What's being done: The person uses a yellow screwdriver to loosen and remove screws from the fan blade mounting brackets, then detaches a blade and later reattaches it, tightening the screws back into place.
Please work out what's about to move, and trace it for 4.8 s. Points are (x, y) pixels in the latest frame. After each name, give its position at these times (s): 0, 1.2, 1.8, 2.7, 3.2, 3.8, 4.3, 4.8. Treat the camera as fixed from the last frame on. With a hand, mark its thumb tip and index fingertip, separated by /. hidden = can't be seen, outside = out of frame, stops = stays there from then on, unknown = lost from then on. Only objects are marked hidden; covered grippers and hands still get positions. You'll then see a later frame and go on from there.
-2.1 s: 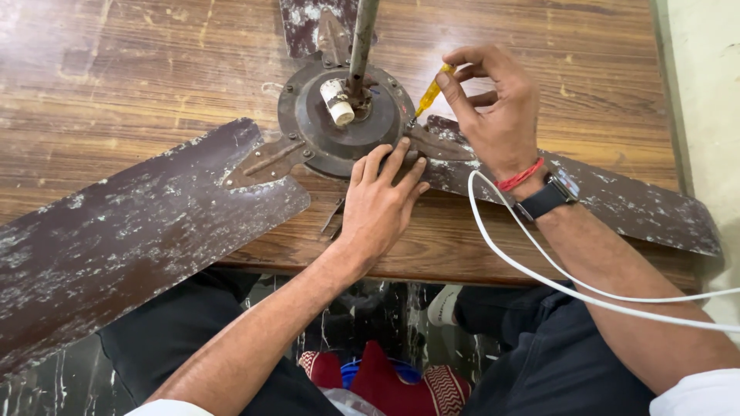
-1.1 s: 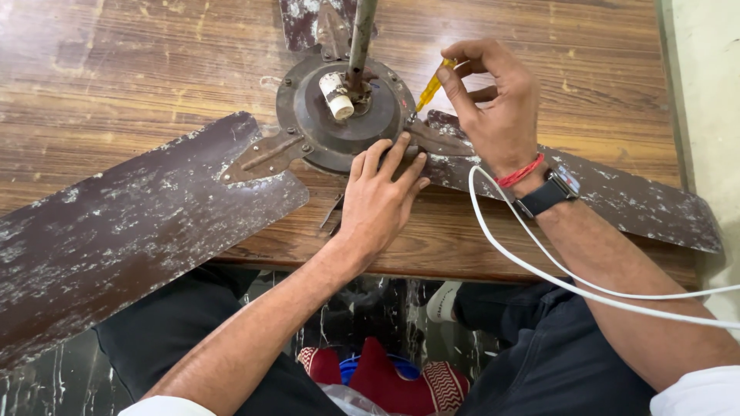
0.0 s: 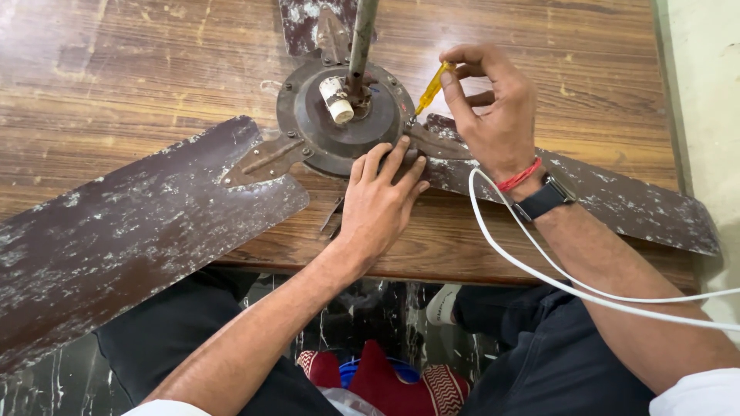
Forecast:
yellow screwdriver: (431, 89) (431, 90) (432, 89) (427, 94) (492, 96) (459, 104) (445, 125) (446, 126)
left hand: (423, 186)/(420, 159) (424, 186)/(419, 159) (423, 186)/(420, 159) (424, 187)/(421, 160) (423, 188)/(421, 161) (424, 186)/(420, 159) (427, 186)/(411, 146) (380, 181)/(401, 135)
right hand: (445, 73)/(445, 58) (444, 73)/(446, 53) (440, 79)/(447, 60) (443, 80)/(442, 69) (504, 45)/(486, 45) (444, 106)/(436, 106) (418, 148)/(424, 129) (422, 158)/(425, 129)

